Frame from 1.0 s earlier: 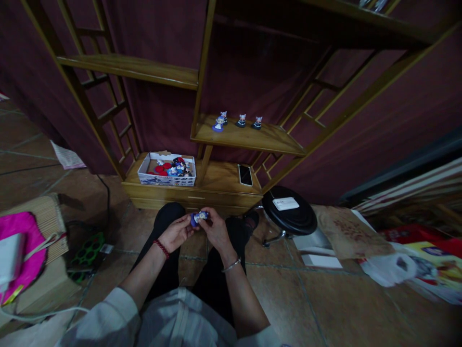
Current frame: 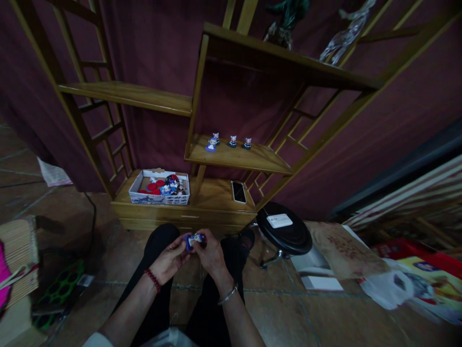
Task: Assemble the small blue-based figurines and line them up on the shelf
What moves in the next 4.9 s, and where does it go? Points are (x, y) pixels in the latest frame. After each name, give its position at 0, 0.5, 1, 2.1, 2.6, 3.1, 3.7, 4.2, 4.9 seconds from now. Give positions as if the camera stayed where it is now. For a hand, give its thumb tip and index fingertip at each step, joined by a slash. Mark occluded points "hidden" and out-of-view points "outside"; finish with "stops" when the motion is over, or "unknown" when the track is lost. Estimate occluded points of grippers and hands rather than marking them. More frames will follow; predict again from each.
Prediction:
small white figurine with blue base: (193, 240) (193, 239) (189, 240) (156, 250) (154, 248) (161, 252) (174, 239) (177, 234) (175, 222)
left hand: (187, 244)/(190, 235) (186, 244)/(189, 234) (181, 245)/(185, 234) (146, 257)/(155, 238) (143, 257)/(151, 238) (151, 259)/(157, 241) (167, 246)/(171, 229) (170, 241)/(173, 227) (171, 233)/(170, 217)
right hand: (196, 242)/(196, 236) (195, 241)/(195, 236) (190, 239)/(192, 238) (156, 243)/(164, 244) (155, 243)/(162, 241) (160, 249)/(166, 245) (176, 238)/(178, 232) (177, 236)/(177, 229) (177, 225)/(176, 216)

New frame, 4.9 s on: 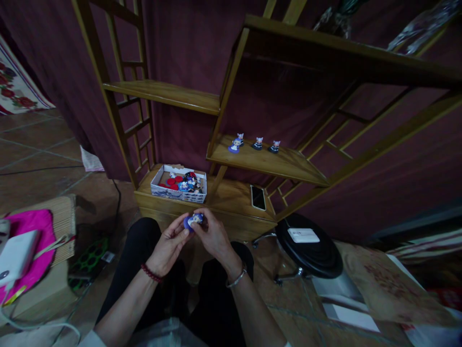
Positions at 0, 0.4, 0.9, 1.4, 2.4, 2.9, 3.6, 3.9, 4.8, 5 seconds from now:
small white figurine with blue base: (193, 221) (195, 219) (197, 222) (205, 219) (261, 168) (271, 156) (259, 151) stops
left hand: (188, 230)/(188, 214) (190, 226)/(189, 212) (194, 230)/(194, 216) (200, 229)/(201, 215) (268, 173)/(263, 167) (268, 163)/(264, 155) (256, 166)/(265, 159) (261, 165)/(261, 157) (260, 162)/(259, 156) (257, 162)/(258, 155)
right hand: (194, 224)/(193, 215) (196, 221)/(198, 210) (198, 225)/(197, 216) (205, 224)/(206, 213) (258, 171)/(257, 167) (266, 156)/(265, 154) (259, 151)/(258, 148) unknown

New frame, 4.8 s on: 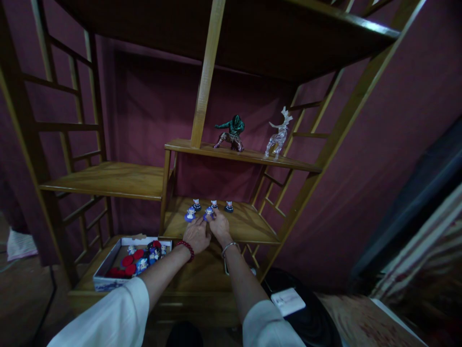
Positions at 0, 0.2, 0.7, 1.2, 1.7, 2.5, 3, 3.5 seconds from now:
left hand: (208, 232)/(209, 224) (207, 232)/(208, 223) (195, 215)/(202, 214) (196, 200)/(197, 196) (197, 205)/(201, 202) (193, 203)/(197, 202) stops

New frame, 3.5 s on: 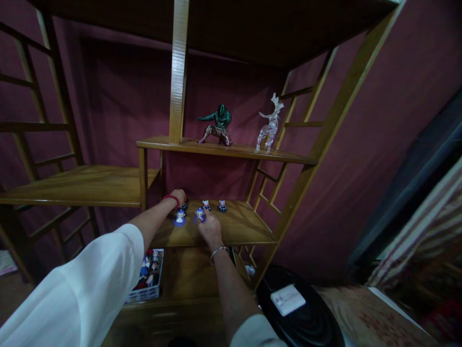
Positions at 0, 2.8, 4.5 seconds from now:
left hand: (182, 204)/(186, 203) (174, 194)/(182, 199) (173, 195)/(181, 198)
right hand: (199, 219)/(200, 214) (208, 211)/(205, 207) (204, 210)/(205, 202)

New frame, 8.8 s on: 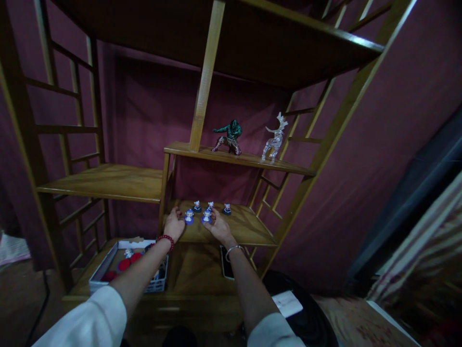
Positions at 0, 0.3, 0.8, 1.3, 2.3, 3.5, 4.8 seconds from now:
left hand: (182, 219)/(178, 208) (191, 223)/(182, 208) (191, 222)/(181, 207) (188, 220)/(178, 207) (185, 220)/(178, 208) (185, 220)/(179, 209) (179, 245)/(185, 230)
right hand: (205, 222)/(211, 209) (204, 224)/(211, 209) (204, 223)/(209, 210) (204, 223)/(207, 211) (198, 223)/(200, 211) unknown

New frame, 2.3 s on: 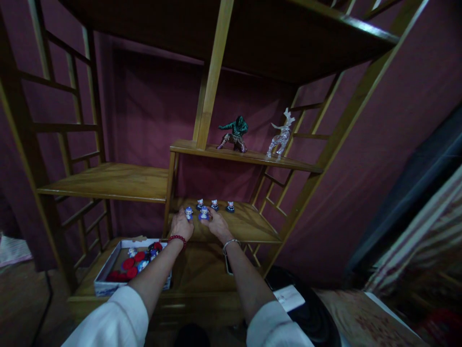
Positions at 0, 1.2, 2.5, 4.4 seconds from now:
left hand: (190, 219)/(182, 207) (190, 220)/(182, 208) (185, 245)/(191, 230) (147, 280)/(150, 278)

